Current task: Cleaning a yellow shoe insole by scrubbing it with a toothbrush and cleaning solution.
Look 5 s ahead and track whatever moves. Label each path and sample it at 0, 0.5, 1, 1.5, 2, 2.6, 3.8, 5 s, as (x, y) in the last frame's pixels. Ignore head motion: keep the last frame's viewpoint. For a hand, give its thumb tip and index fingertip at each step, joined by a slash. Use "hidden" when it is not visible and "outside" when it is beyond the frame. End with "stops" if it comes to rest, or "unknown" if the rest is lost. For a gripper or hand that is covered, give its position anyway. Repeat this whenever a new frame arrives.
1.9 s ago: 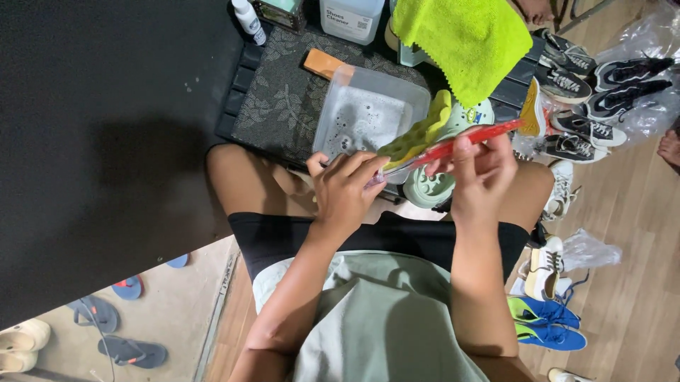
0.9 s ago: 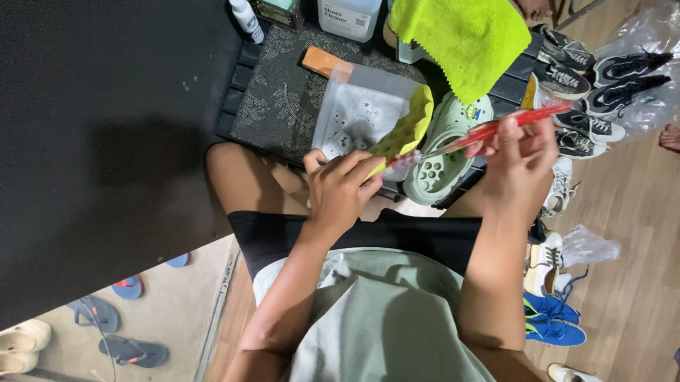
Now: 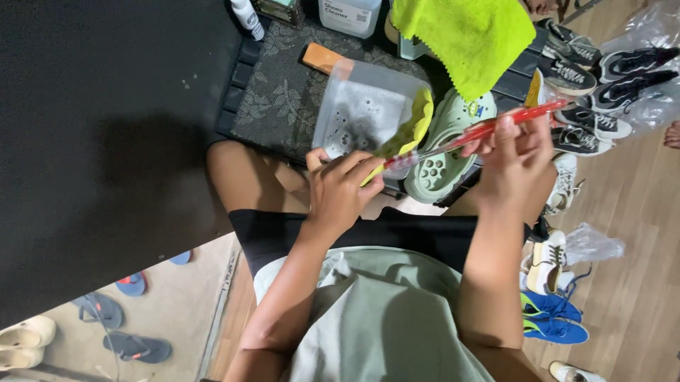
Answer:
yellow shoe insole: (407, 135) (410, 137) (412, 137) (411, 139) (410, 134) (358, 129) (373, 129) (373, 154)
red toothbrush: (475, 134) (452, 143) (444, 146) (466, 137) (466, 135) (496, 131) (442, 148) (469, 139)
left hand: (381, 167)/(383, 162) (385, 172)/(383, 164) (386, 174)/(386, 162) (384, 170)/(386, 162) (380, 168)/(385, 161) (348, 154)/(338, 127) (369, 145)/(370, 129) (368, 162)/(383, 150)
right hand: (513, 116)/(508, 113) (482, 126)/(477, 126) (469, 129)/(463, 129) (497, 119)/(493, 116) (500, 117)/(495, 117) (524, 129)/(535, 134) (467, 143)/(472, 151) (508, 125)/(505, 124)

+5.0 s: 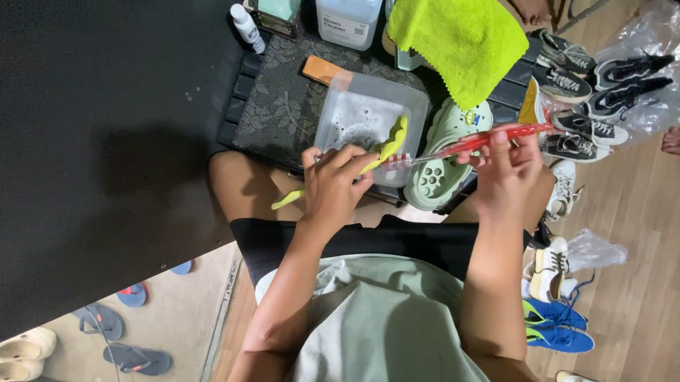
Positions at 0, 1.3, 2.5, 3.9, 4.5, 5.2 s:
yellow shoe insole: (372, 160) (382, 161) (386, 160) (329, 125) (344, 121) (373, 148)
red toothbrush: (465, 145) (467, 143) (438, 148) (412, 147) (438, 150) (439, 152)
left hand: (367, 169)/(381, 157) (376, 167)/(388, 164) (380, 177)/(388, 162) (329, 139)/(321, 133) (339, 145)/(342, 137) (369, 161)/(376, 147)
right hand: (503, 131)/(500, 131) (501, 127)/(499, 129) (465, 129)/(465, 134) (415, 145)/(418, 144) (465, 145)/(467, 150) (467, 147)/(464, 152)

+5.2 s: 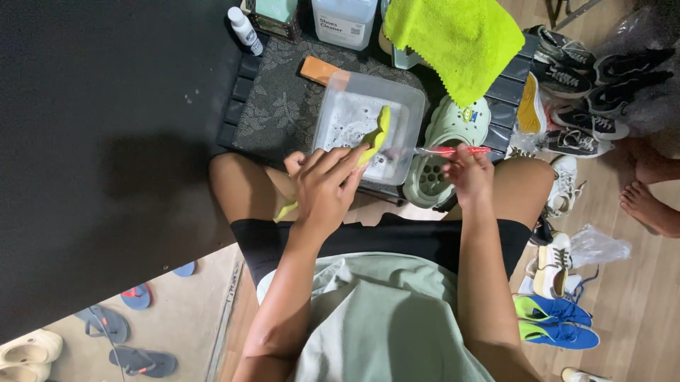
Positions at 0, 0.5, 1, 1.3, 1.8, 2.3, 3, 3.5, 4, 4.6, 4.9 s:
yellow shoe insole: (368, 149) (370, 149) (360, 149) (349, 149) (347, 151) (346, 150) (346, 149) (362, 149) (378, 161) stops
red toothbrush: (437, 151) (448, 148) (443, 148) (433, 147) (444, 144) (453, 139) (437, 146) (460, 146) (427, 153) (424, 152) (421, 150)
left hand: (364, 162)/(370, 147) (373, 166)/(379, 163) (379, 173)/(388, 166) (375, 172)/(385, 168) (374, 173)/(385, 166) (373, 167)/(386, 163) (375, 167)/(387, 161) (368, 169)/(383, 157) (373, 177)/(383, 154) (371, 175)/(387, 153) (371, 176)/(388, 154)
right hand: (464, 145)/(462, 150) (487, 132)/(481, 133) (473, 127)/(472, 128) (462, 129)/(457, 130) (479, 124)/(473, 126) (490, 122)/(483, 123) (466, 125)/(462, 129) (507, 127)/(501, 129) (461, 133)/(458, 134) (449, 132)/(448, 133) (445, 128)/(446, 130)

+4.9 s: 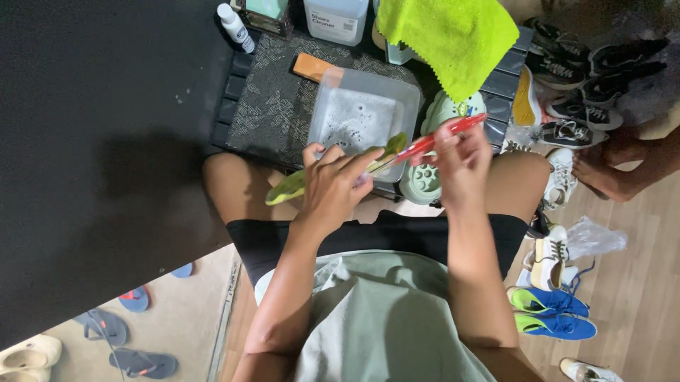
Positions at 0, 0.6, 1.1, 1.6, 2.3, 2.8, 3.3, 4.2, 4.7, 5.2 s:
yellow shoe insole: (374, 164) (380, 150) (385, 157) (373, 162) (363, 146) (368, 154) (319, 111) (355, 91) (372, 104) (375, 125)
red toothbrush: (416, 147) (459, 142) (477, 145) (495, 134) (468, 147) (464, 147) (461, 132) (432, 144) (437, 148) (468, 135)
left hand: (367, 173)/(384, 152) (379, 166)/(381, 144) (381, 169)/(399, 155) (379, 171)/(381, 148) (350, 159)/(342, 136) (367, 181)/(347, 128) (303, 146)/(291, 131) (338, 165)/(320, 138) (340, 166)/(332, 142) (346, 166)/(340, 142)
right hand: (441, 125)/(442, 127) (500, 128)/(498, 127) (525, 127)/(521, 128) (534, 124)/(538, 122) (517, 132)/(512, 133) (503, 131)/(500, 129) (493, 124)/(490, 125) (455, 139)/(453, 144) (462, 140)/(456, 148) (515, 123)/(507, 122)

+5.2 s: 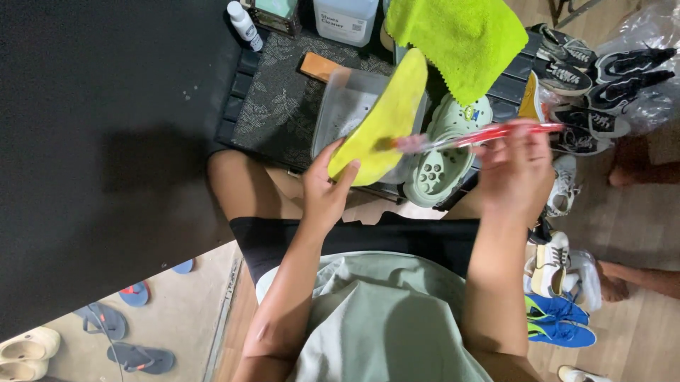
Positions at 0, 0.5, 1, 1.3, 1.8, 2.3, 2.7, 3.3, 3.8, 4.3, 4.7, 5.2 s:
yellow shoe insole: (386, 124) (417, 134) (413, 146) (411, 138) (408, 133) (419, 137) (418, 132) (429, 128) (431, 138) (419, 138) (404, 168) (405, 168)
red toothbrush: (478, 137) (453, 139) (433, 146) (433, 148) (479, 135) (463, 141) (455, 146) (482, 139) (478, 136) (436, 148) (470, 135) (467, 136)
left hand: (355, 165)/(350, 140) (376, 171)/(372, 142) (390, 177)/(391, 146) (383, 176)/(388, 150) (375, 172)/(382, 146) (372, 172)/(392, 152) (374, 175)/(394, 151) (377, 168)/(397, 151) (367, 167)/(391, 158) (383, 176)/(379, 146) (381, 186)/(382, 156) (382, 181)/(385, 154)
right hand: (526, 126)/(517, 125) (502, 122)/(495, 123) (472, 127)/(467, 129) (473, 125)/(469, 127) (534, 115)/(523, 117) (508, 120)/(500, 120) (503, 122)/(494, 124) (532, 119)/(528, 121) (527, 116)/(523, 120) (477, 126)/(469, 128) (515, 115)/(511, 113) (516, 115)/(509, 116)

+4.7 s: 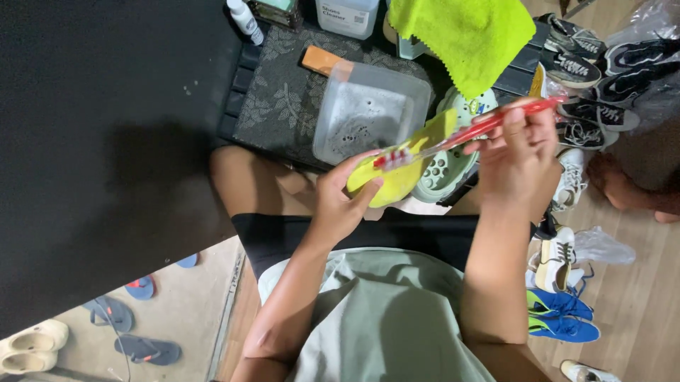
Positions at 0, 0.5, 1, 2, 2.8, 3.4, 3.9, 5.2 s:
yellow shoe insole: (402, 167) (403, 167) (413, 139) (339, 112) (356, 103) (367, 102) (362, 93) (350, 93)
red toothbrush: (469, 133) (466, 133) (463, 132) (439, 150) (472, 136) (442, 146) (463, 135) (443, 135)
left hand: (378, 185)/(379, 155) (379, 181)/(382, 153) (376, 178)/(369, 146) (349, 184)/(329, 142) (367, 178)/(345, 138) (376, 180)/(357, 138) (377, 173)/(352, 136) (377, 164)/(357, 134)
right hand: (515, 111)/(511, 109) (516, 111)/(509, 112) (511, 112)/(505, 115) (466, 141)/(470, 145) (519, 121)/(515, 122) (484, 125)/(483, 129) (513, 114)/(509, 116) (485, 113)/(485, 116)

